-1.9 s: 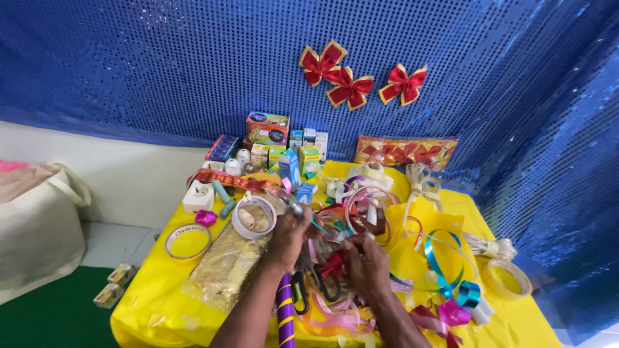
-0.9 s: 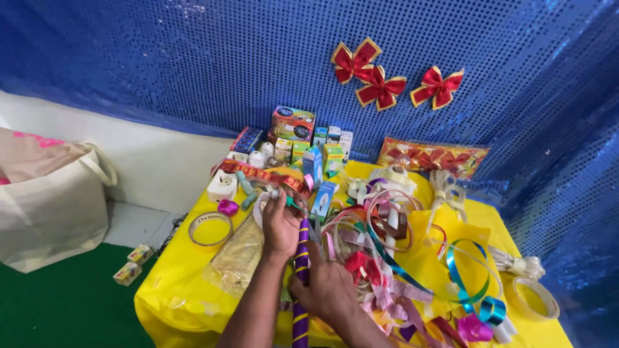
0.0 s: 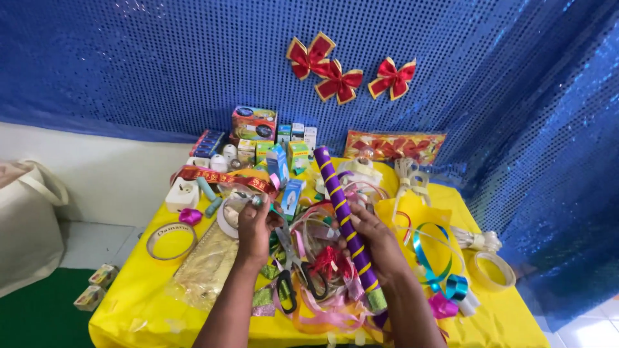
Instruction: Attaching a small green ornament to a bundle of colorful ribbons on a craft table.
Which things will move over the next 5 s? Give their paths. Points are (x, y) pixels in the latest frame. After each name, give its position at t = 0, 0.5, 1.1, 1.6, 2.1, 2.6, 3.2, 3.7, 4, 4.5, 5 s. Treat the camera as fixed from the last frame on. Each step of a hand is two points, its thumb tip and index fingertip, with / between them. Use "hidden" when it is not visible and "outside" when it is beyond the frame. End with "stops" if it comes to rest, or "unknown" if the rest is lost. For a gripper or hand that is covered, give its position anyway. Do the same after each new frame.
small clear bulb ornament with green base: (261, 202) (260, 202) (257, 200) (251, 200) (236, 202) (241, 200) (246, 200) (246, 200) (247, 201) stops
purple tube with yellow spiral stripe: (349, 229) (341, 228) (337, 246) (332, 248) (313, 262) (312, 263) (311, 267) (312, 270) (321, 276) stops
left hand: (264, 195)/(270, 204) (267, 194)/(275, 207) (282, 201)/(278, 202) (279, 200)/(271, 197) (261, 194)/(258, 198) (268, 197)/(263, 199) (273, 199)/(267, 201) (273, 199)/(267, 199) (274, 199)/(269, 200) (267, 198)/(258, 199) (267, 198)/(259, 199)
right hand: (353, 221)/(342, 205) (341, 234)/(344, 207) (345, 276)/(349, 250) (343, 274)/(345, 252) (329, 284)/(329, 264) (327, 284)/(327, 263) (321, 282)/(324, 263) (332, 277)/(332, 261) (359, 250)/(354, 238) (373, 214)/(366, 205) (359, 224)/(350, 215)

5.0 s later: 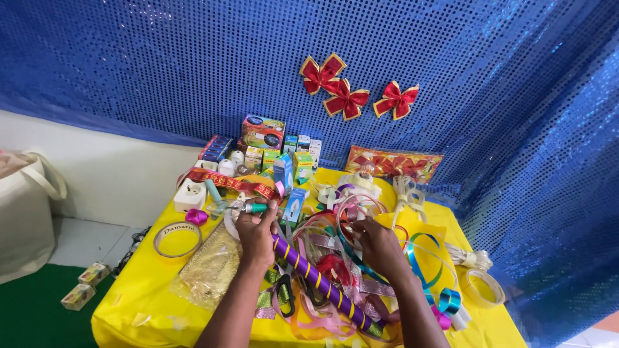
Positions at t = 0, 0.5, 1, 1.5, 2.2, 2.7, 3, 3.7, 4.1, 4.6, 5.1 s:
small clear bulb ornament with green base: (249, 207) (249, 207) (249, 208) (249, 208) (263, 208) (278, 213) (279, 217) (306, 231) (299, 225) (300, 222) (268, 218)
purple tube with yellow spiral stripe: (323, 284) (323, 285) (323, 286) (322, 285) (327, 288) (330, 291) (329, 296) (301, 316) (295, 314) (290, 307) (333, 271)
thin red and pink ribbon: (361, 215) (361, 214) (361, 209) (371, 215) (384, 224) (392, 220) (391, 220) (387, 222) (381, 219) stops
left hand: (273, 204)/(265, 204) (273, 204)/(265, 204) (274, 205)/(265, 205) (274, 206)/(266, 206) (288, 212)/(284, 213) (292, 224)/(290, 219) (292, 220)/(290, 216) (310, 229)/(311, 230) (306, 230)/(306, 226) (307, 230)/(307, 223) (293, 214)/(287, 211)
right hand: (359, 235)/(351, 226) (354, 233)/(348, 224) (334, 221)/(331, 211) (375, 207)/(376, 193) (404, 199)/(403, 191) (425, 205)/(429, 200) (427, 207)/(430, 204) (414, 212)/(417, 206) (393, 217)/(406, 204) (283, 325)/(296, 289) (321, 268)/(331, 250)

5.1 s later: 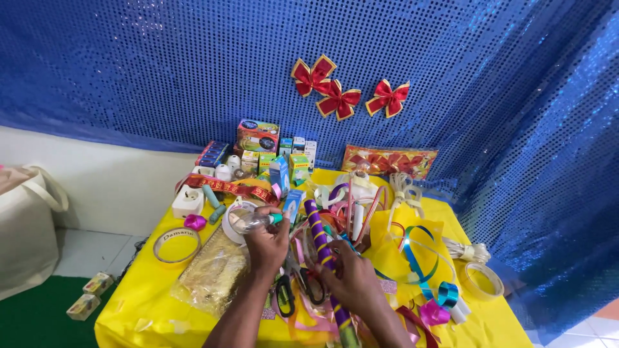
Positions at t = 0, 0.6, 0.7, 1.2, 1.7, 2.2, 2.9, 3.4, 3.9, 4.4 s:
small clear bulb ornament with green base: (263, 221) (283, 222) (284, 223) (286, 224) (282, 221) (276, 217) (288, 221) (304, 232) (310, 242) (308, 238)
purple tube with yellow spiral stripe: (329, 271) (329, 236) stops
thin red and pink ribbon: (366, 218) (366, 218) (366, 218) (363, 208) (362, 222) (388, 232) (393, 237) stops
left hand: (288, 216)/(281, 213) (303, 228)/(300, 223) (304, 229)/(301, 226) (306, 231)/(301, 228) (303, 228)/(298, 225) (300, 221)/(297, 227) (312, 230)/(308, 231) (331, 243)/(326, 242) (337, 252)/(330, 250) (334, 248)/(329, 244)
right hand: (317, 268)/(326, 250) (322, 221)/(321, 213) (327, 211)/(328, 203) (330, 214)/(338, 211) (336, 199)/(338, 189) (349, 236)/(350, 222) (355, 249)/(361, 243) (341, 258)/(340, 247) (342, 257)/(341, 257) (348, 253)/(348, 257)

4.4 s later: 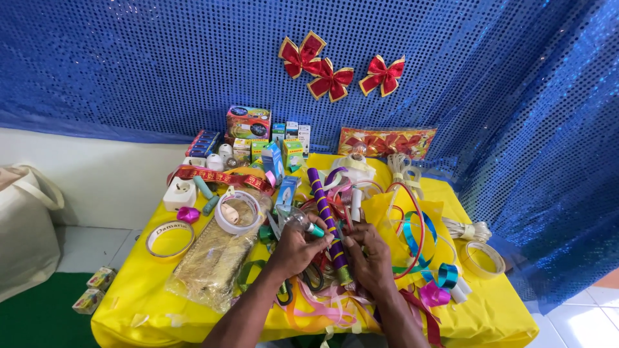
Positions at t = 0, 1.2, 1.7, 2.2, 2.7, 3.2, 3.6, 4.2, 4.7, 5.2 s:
right hand: (347, 239)/(348, 243) (339, 247)/(344, 236) (347, 242)/(345, 241) (336, 251)/(345, 239) (346, 243)/(346, 248) (348, 245)/(351, 239) (344, 245)/(346, 247) (351, 244)/(352, 236) (349, 244)/(346, 247) (354, 244)/(351, 247)

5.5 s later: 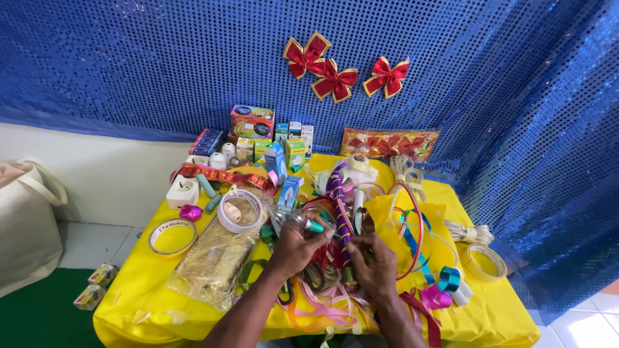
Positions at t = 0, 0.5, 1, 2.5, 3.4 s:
left hand: (332, 231)/(328, 232) (338, 239)/(331, 238) (339, 238)/(333, 239) (329, 229)/(323, 235) (341, 244)/(335, 241)
right hand: (349, 246)/(352, 243) (351, 244)/(353, 249) (354, 245)/(355, 257) (347, 251)/(345, 249) (353, 245)/(352, 257)

